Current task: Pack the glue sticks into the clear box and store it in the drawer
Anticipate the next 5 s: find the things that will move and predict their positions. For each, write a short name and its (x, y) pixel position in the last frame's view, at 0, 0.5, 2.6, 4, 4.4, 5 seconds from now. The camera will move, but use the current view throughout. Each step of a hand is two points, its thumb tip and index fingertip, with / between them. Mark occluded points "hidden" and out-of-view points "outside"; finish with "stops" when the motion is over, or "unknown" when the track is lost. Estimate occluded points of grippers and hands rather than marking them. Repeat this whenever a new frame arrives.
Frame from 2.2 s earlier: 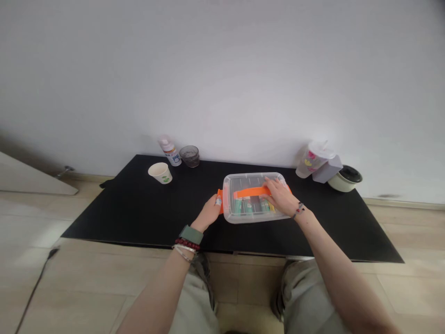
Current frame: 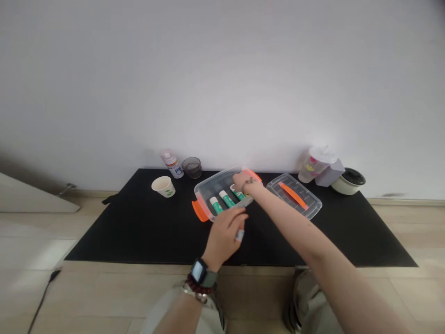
green and white glue stick: (237, 193) (245, 173) (259, 220) (259, 215) stops
green and white glue stick: (227, 199) (227, 199) (227, 199) (227, 199) (237, 189) (249, 177)
yellow glue stick: (242, 190) (243, 190) hidden (248, 221) (249, 219) (251, 217)
left hand: (240, 225)/(247, 218) (251, 226)/(246, 209) (264, 230)/(261, 212) (245, 229)/(243, 216) unknown
right hand: (237, 187)/(237, 185) (240, 180)/(243, 169) unknown

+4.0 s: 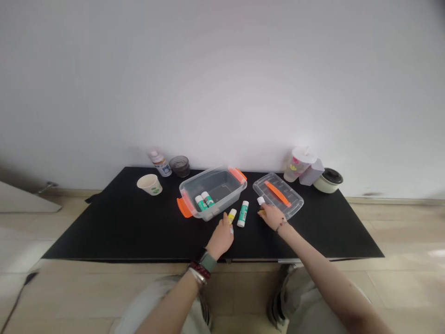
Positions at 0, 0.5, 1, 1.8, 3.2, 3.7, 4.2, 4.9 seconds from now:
green and white glue stick: (209, 199) (220, 188) (232, 175) (255, 263) (273, 217) stops
green and white glue stick: (202, 203) (202, 203) (202, 203) (202, 203) (202, 203) (221, 192) (244, 179) (258, 267)

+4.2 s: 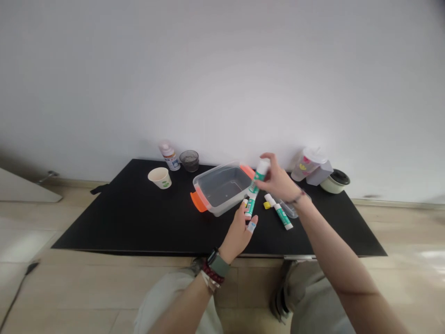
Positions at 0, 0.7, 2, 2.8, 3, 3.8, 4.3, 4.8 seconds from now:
green and white glue stick: (283, 216) (283, 216) (261, 212) stops
green and white glue stick: (259, 176) (271, 262) (282, 215) (270, 212) stops
left hand: (256, 219)/(248, 202) (274, 240)/(275, 257) (257, 219)/(257, 211) (245, 220)/(244, 216) (244, 227)/(245, 225) unknown

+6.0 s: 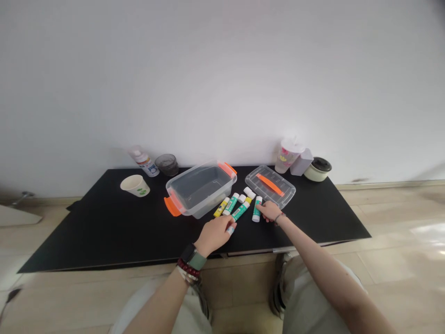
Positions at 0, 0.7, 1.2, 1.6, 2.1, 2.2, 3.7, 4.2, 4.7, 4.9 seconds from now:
green and white glue stick: (257, 209) (236, 222) (236, 224) (236, 224) (236, 225) (235, 227) (238, 220) (238, 221) (240, 218) (241, 219)
small white cap: (252, 195) (252, 195) (253, 195) (252, 192) (244, 203) (243, 208) hidden hidden hidden hidden
left hand: (236, 227)/(233, 229) (242, 212)/(242, 218) (245, 218)/(243, 221) (240, 212)/(244, 220) (240, 215)/(243, 220) (242, 217)/(243, 224) (240, 226)/(239, 218) (241, 227)/(242, 218) (246, 225)/(246, 220) (247, 223)/(247, 220)
right hand: (254, 206)/(263, 214) (256, 192)/(257, 195) (252, 197)/(255, 197) (252, 189)/(250, 191) (244, 205)/(242, 200) (244, 210)/(243, 205) (242, 205)/(242, 216) (240, 208)/(242, 217) (244, 206)/(245, 214) (244, 204)/(246, 214)

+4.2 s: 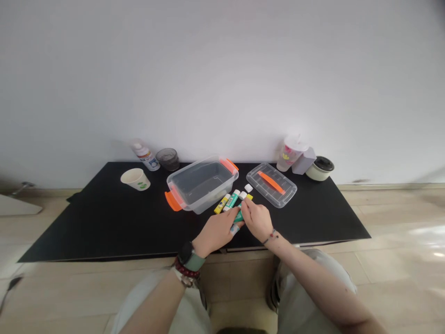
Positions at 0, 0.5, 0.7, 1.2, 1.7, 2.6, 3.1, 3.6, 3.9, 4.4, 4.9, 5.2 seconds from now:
green and white glue stick: (245, 205) (245, 205) (245, 205) (245, 205) (245, 205) (245, 205) (245, 205) (245, 205) (238, 215) (232, 207) stops
green and white glue stick: (238, 217) (241, 215) (242, 215) (242, 214) (236, 211) (198, 197) (195, 197) stops
small white cap: hidden hidden hidden hidden (244, 204) hidden hidden (189, 192) stops
left hand: (242, 224)/(242, 215) (246, 222)/(247, 217) (248, 220)/(248, 217) (244, 220)/(242, 214) (240, 212)/(240, 204) (201, 197)/(202, 188) (203, 194)/(201, 188) (234, 216)/(238, 209) (233, 217)/(236, 207) (234, 214)/(232, 205) (238, 213)/(234, 209) (238, 211)/(235, 210)
right hand: (242, 204)/(243, 214) (245, 203)/(246, 211) (246, 201)/(246, 211) (245, 201)/(245, 210) (250, 200)/(247, 198) (245, 205)/(246, 198) (249, 204)/(249, 198) (250, 204)/(244, 202) (243, 208)/(240, 208) (249, 194)/(245, 186) (245, 199)/(241, 194) (242, 191)/(249, 190)

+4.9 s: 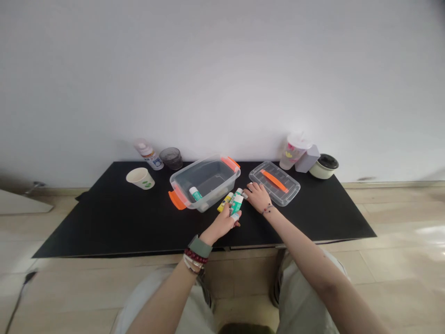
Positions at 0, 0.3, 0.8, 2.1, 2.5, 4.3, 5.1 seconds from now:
green and white glue stick: (236, 206) (236, 206) (242, 203) (247, 216) (247, 215) (245, 215) (221, 178)
left hand: (241, 212)/(237, 208) (241, 209)/(238, 208) (244, 208)/(244, 211) (255, 216)/(254, 221) (252, 219)/(250, 218) (249, 219)/(248, 214) (226, 179)/(215, 158)
right hand: (247, 197)/(244, 193) (245, 190)/(252, 188) (250, 191)/(247, 194) (254, 200)/(255, 211) (250, 199)/(252, 211) (248, 202)/(249, 210) (259, 193)/(254, 190)

